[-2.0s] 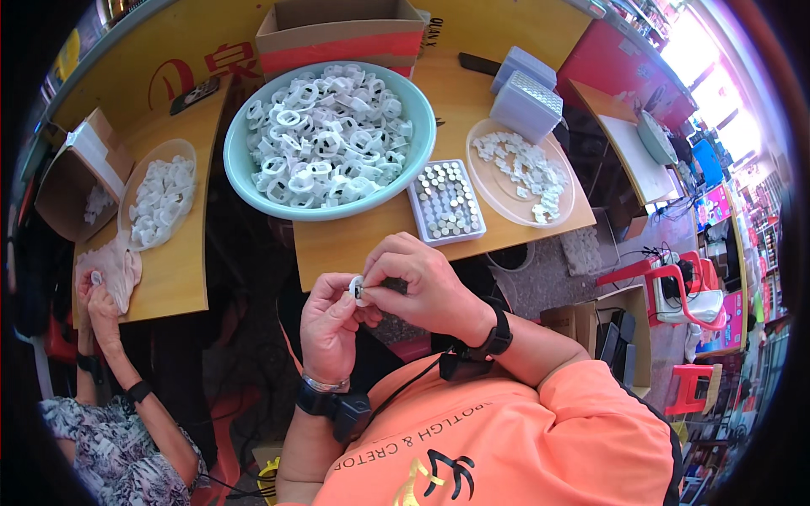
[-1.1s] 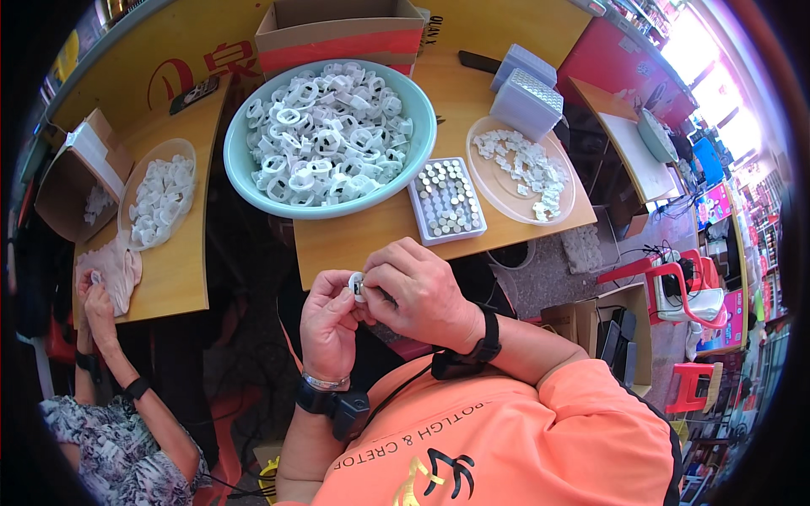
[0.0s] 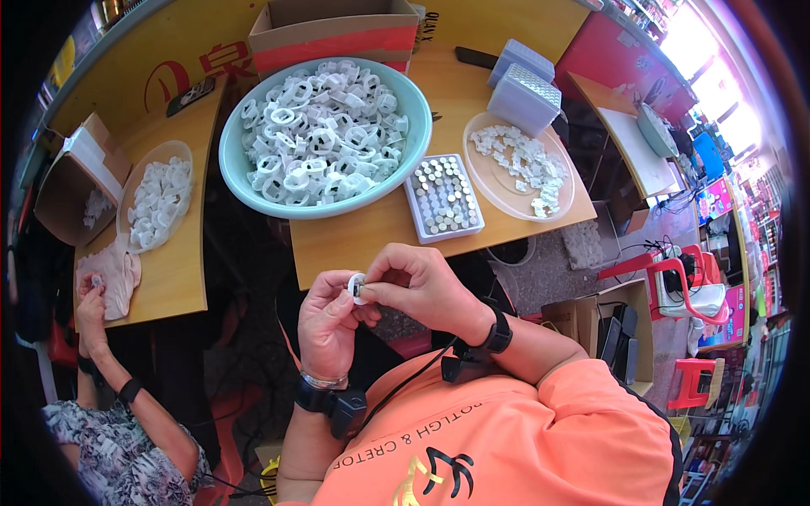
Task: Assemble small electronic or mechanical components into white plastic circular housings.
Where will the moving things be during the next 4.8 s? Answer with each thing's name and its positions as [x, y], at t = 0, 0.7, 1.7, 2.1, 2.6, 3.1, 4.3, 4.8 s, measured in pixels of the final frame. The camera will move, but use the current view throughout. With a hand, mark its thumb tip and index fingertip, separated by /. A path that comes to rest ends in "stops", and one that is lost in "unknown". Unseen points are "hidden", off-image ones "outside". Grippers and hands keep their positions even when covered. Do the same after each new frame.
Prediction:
white round plastic housing: [357, 288] [363, 292] [347, 282] [366, 285] [386, 291] [387, 296] [359, 284] [360, 287]
left hand: [344, 290]/[354, 275] [349, 293]/[358, 278] [332, 283]/[339, 271] [359, 287]/[364, 276] [373, 289]/[384, 278] [372, 295]/[382, 284] [348, 285]/[354, 275] [346, 286]/[355, 274]
right hand: [368, 290]/[372, 285] [371, 289]/[375, 285] [362, 283]/[366, 277] [378, 288]/[381, 287] [390, 289]/[397, 281] [391, 294]/[397, 285] [374, 285]/[379, 283] [375, 290]/[377, 284]

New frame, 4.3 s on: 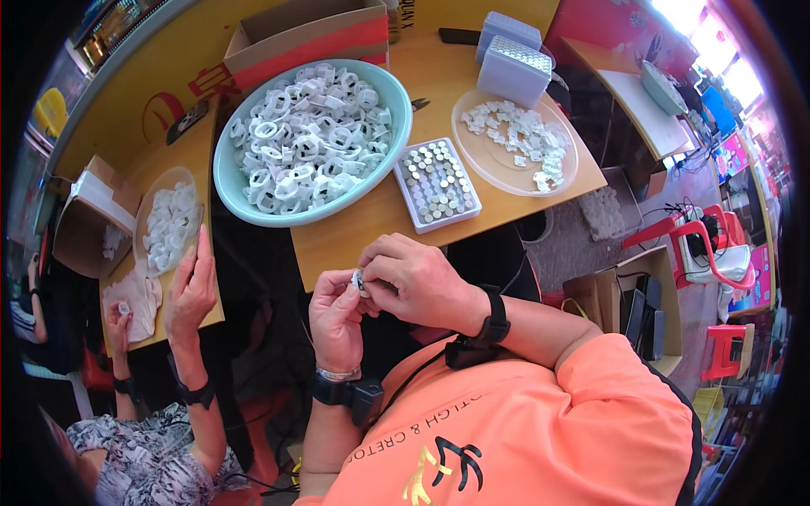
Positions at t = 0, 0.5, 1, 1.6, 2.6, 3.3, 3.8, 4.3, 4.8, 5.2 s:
white round plastic housing: [358, 281] [359, 284] [352, 283] [324, 278] [348, 282] [356, 284] [361, 284] [368, 289] [372, 288] [376, 287]
silver button battery: hidden hidden hidden hidden [383, 256] [361, 284] [365, 285] [371, 289] [375, 289] hidden
left hand: [348, 283]/[354, 272] [345, 285]/[354, 272] [334, 282]/[345, 268] [309, 283]/[317, 269] [329, 286]/[338, 270] [342, 286]/[347, 271] [349, 288]/[354, 273] [351, 291]/[361, 273] [356, 290]/[366, 275] [365, 290]/[370, 275]
right hand: [371, 281]/[376, 279] [373, 285]/[374, 279] [376, 289]/[366, 282] [430, 192]/[426, 184] [398, 253]/[396, 246] [376, 282]/[376, 279] [378, 284]/[380, 282] [375, 287]/[381, 275] stops

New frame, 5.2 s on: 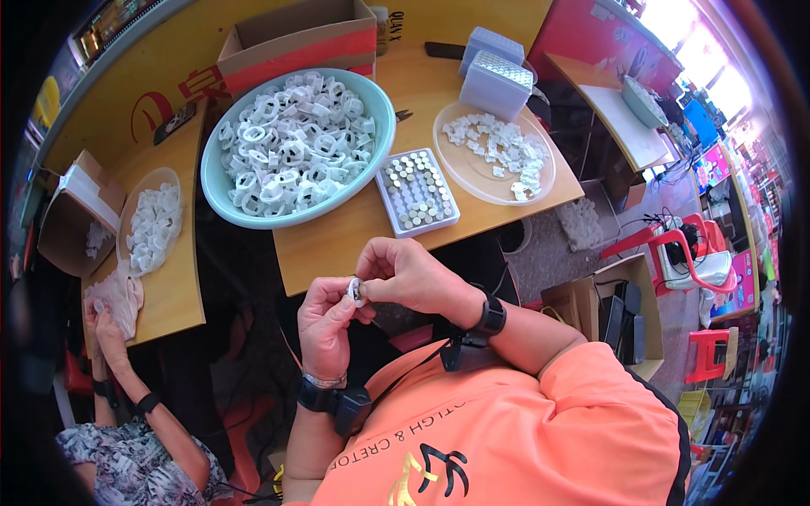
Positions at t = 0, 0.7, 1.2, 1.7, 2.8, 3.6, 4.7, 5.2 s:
white round plastic housing: [356, 292] [302, 280] [310, 279] [311, 282] [321, 285] [327, 288] [341, 286] [341, 286]
small white plastic cover: hidden hidden hidden hidden hidden [464, 166] [344, 287] [344, 287]
left hand: [345, 295]/[350, 280] [283, 284]/[293, 271] [291, 281]/[303, 270] [295, 286]/[303, 272] [301, 286]/[314, 273] [308, 289]/[322, 275] [321, 285]/[335, 275] [321, 285]/[334, 274]
right hand: [357, 289]/[362, 279] [341, 159]/[337, 153] [346, 158]/[338, 156] [330, 148]/[335, 142] [497, 177]/[496, 171] [470, 170]/[464, 164] [354, 276]/[350, 270] [353, 276]/[350, 270]

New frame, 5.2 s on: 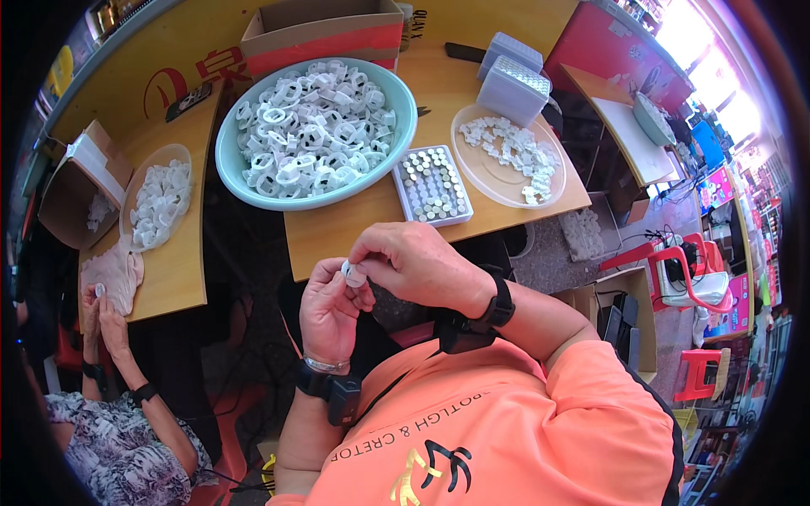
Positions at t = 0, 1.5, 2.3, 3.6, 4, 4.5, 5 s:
left hand: [333, 270]/[346, 260] [333, 271]/[345, 260] [351, 271]/[354, 247] [361, 286]/[355, 249] [355, 278]/[357, 253] [339, 283]/[350, 267] [356, 282]/[369, 264]
right hand: [367, 263]/[365, 258] [366, 267]/[363, 262] [363, 260]/[371, 249] [368, 272]/[375, 263] [368, 273]/[367, 261] [358, 289]/[359, 277] [368, 277]/[373, 269]

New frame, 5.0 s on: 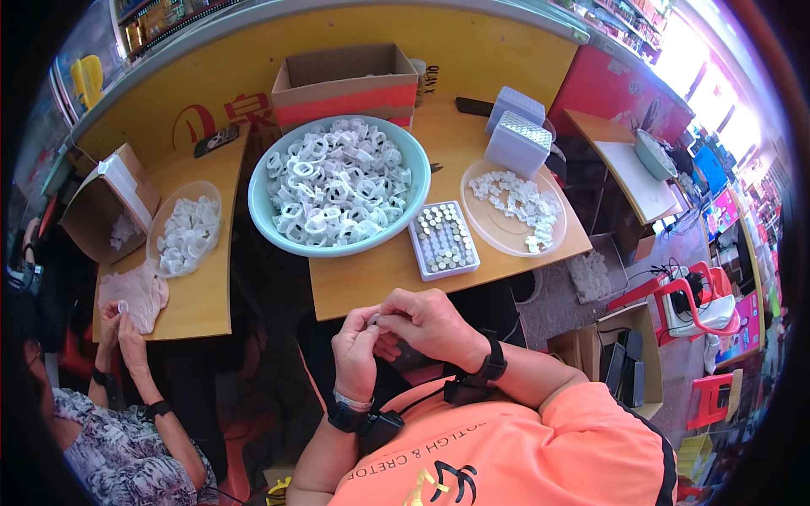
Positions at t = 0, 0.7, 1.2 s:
left hand: [373, 322]/[385, 307] [367, 321]/[367, 293] [371, 320]/[375, 300]
right hand: [384, 317]/[389, 311] [399, 33]/[394, 27] unknown

